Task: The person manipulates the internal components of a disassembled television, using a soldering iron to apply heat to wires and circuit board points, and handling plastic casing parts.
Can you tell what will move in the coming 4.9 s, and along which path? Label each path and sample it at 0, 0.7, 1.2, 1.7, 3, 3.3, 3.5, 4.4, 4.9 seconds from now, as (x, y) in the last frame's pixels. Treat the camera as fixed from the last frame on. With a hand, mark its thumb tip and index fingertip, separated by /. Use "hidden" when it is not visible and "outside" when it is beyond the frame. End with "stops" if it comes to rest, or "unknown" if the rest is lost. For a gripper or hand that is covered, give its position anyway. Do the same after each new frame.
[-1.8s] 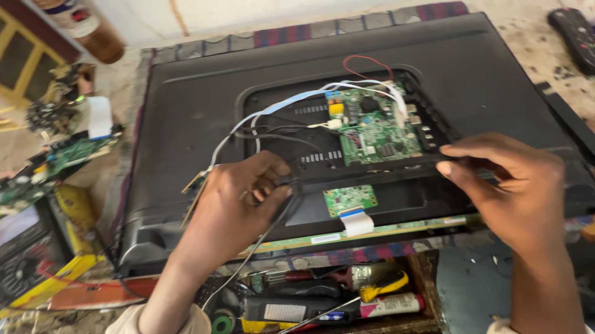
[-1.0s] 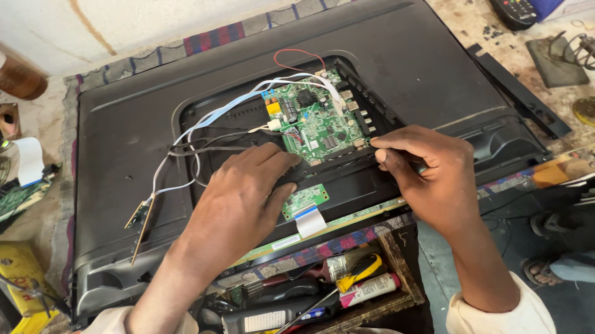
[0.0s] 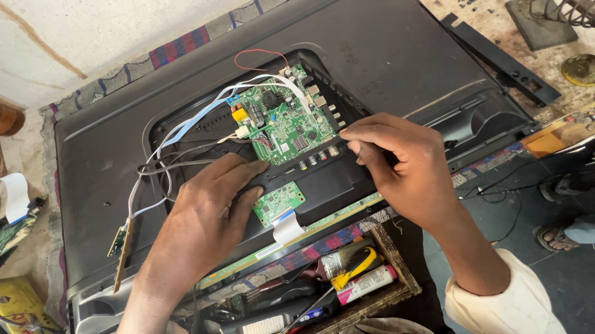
black plastic port cover strip: (284, 170) (289, 167) (273, 175) (266, 183) (265, 178) (265, 177) (266, 181) (257, 175) (263, 171)
left hand: (260, 191)/(265, 165) (261, 191)/(267, 163) (252, 197)/(260, 166) (241, 199)/(247, 177) (245, 182)/(239, 175) (244, 181)/(236, 178) (238, 183)/(230, 179) (239, 195)/(240, 170) (242, 193)/(240, 170)
right hand: (356, 143)/(344, 132) (369, 162)/(359, 148) (364, 164)/(352, 153) (351, 170)/(349, 166) unknown

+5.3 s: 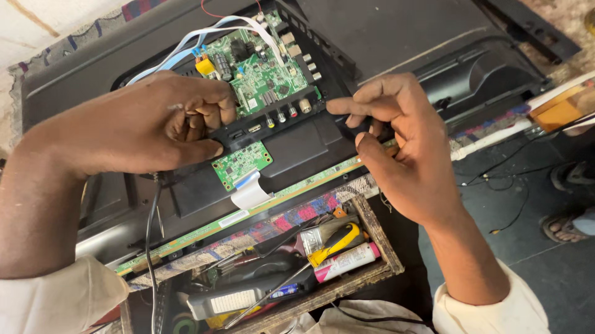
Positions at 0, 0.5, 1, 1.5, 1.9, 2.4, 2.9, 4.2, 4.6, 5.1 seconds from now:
black plastic port cover strip: (242, 133) (240, 126) (233, 135) (231, 140) (234, 138) (239, 138) (241, 129) (243, 126) (243, 127) (234, 137)
left hand: (220, 155)/(229, 123) (214, 153)/(220, 120) (224, 154)/(218, 127) (217, 158)/(211, 133) (229, 156)/(232, 127) (225, 156)/(224, 129) (227, 148)/(225, 125) (237, 146)/(231, 122) (237, 146)/(236, 118) (229, 153)/(228, 124)
right hand: (363, 139)/(364, 103) (361, 139)/(350, 105) (357, 151)/(340, 118) (354, 160)/(329, 130) (480, 109)/(485, 96) outside outside outside outside outside

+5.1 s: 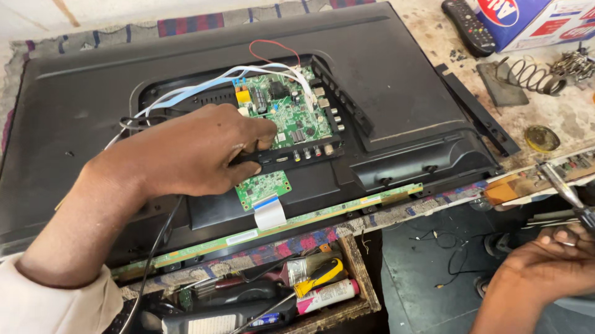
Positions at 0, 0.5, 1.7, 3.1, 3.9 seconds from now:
black plastic port cover strip: (267, 161) (269, 158) (252, 156) stops
black-handled soldering iron: (578, 209) hidden (426, 139) (412, 143) (410, 146)
left hand: (260, 173)/(263, 148) (256, 169)/(246, 151) (242, 167)/(242, 144) (238, 163)/(243, 137) (247, 168)/(244, 146)
right hand: (591, 247)/(571, 246) (563, 264)/(548, 266) (485, 135)/(466, 150) (462, 142)/(454, 138) (459, 144)/(451, 140)

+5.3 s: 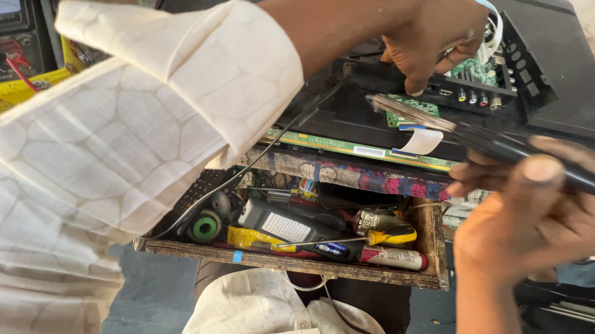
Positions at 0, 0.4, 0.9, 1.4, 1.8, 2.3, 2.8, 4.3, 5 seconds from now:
black plastic port cover strip: (432, 88) (430, 89) (433, 88) (434, 89) (440, 93) (440, 93) (444, 93) (442, 86) (444, 84)
black-handled soldering iron: (476, 137) (432, 113) (433, 110) (436, 109) (445, 112) (447, 113) (489, 142) (581, 241) outside
left hand: (408, 85)/(424, 61) (407, 86)/(418, 63) (411, 87)/(420, 65) (413, 90)/(420, 66) (408, 93)/(420, 67) (409, 94)/(425, 68) (412, 96)/(428, 70) (421, 93)/(445, 63) (430, 90)/(453, 65)
right hand: (535, 179)/(528, 155) (471, 140)/(477, 129) (474, 137)/(477, 126) (479, 136)/(479, 124) (488, 133)/(484, 124) (494, 130)/(487, 123) (556, 173)/(537, 158) outside/(587, 276) outside

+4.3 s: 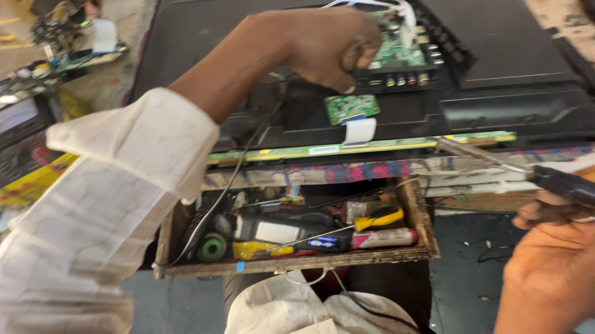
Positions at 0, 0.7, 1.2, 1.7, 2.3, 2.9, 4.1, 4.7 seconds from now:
black plastic port cover strip: (361, 82) (358, 80) (364, 79) (377, 71) (351, 160) (331, 170) (328, 169) (325, 165)
black-handled soldering iron: (544, 178) (562, 193) (559, 197) (558, 198) (557, 237) (486, 267) (464, 246) (459, 247)
left hand: (346, 92)/(356, 63) (349, 88)/(361, 63) (357, 92)/(375, 68) (365, 84)/(378, 61) (345, 170)/(356, 144) (337, 194)/(336, 171) (332, 181)/(329, 170) (333, 186)/(327, 171)
right hand: (592, 219)/(560, 209) outside/(570, 226) outside/(578, 225) outside/(581, 229) outside (541, 289)/(537, 274) (505, 262)/(511, 251) (499, 262)/(508, 250)

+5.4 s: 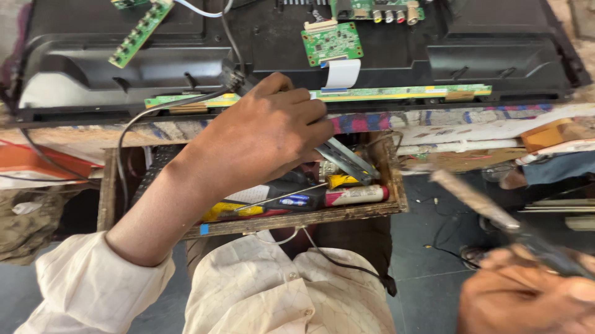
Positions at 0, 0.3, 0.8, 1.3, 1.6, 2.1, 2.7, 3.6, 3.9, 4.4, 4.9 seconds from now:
black plastic port cover strip: (311, 137) (288, 146) (262, 163) stops
black-handled soldering iron: (528, 241) (507, 233) (426, 241) (420, 256) (368, 286) (352, 286) (342, 293) (339, 293) (339, 292) (346, 296) (345, 294)
left hand: (317, 155)/(316, 137) (293, 167)/(301, 156) (261, 183)/(271, 190) (256, 220)/(256, 212) (275, 264)/(278, 245) (283, 252)/(284, 233) (272, 219)/(260, 210) (283, 216)/(262, 215) stops
right hand: (564, 276)/(542, 258) (508, 253)/(476, 242) (451, 248)/(420, 257) (454, 266)/(425, 268) (388, 316)/(392, 287) (358, 311)/(371, 291) (344, 323)/(356, 307) (339, 323)/(349, 306) (340, 322)/(350, 303) (347, 326)/(360, 308) (346, 323)/(359, 305)

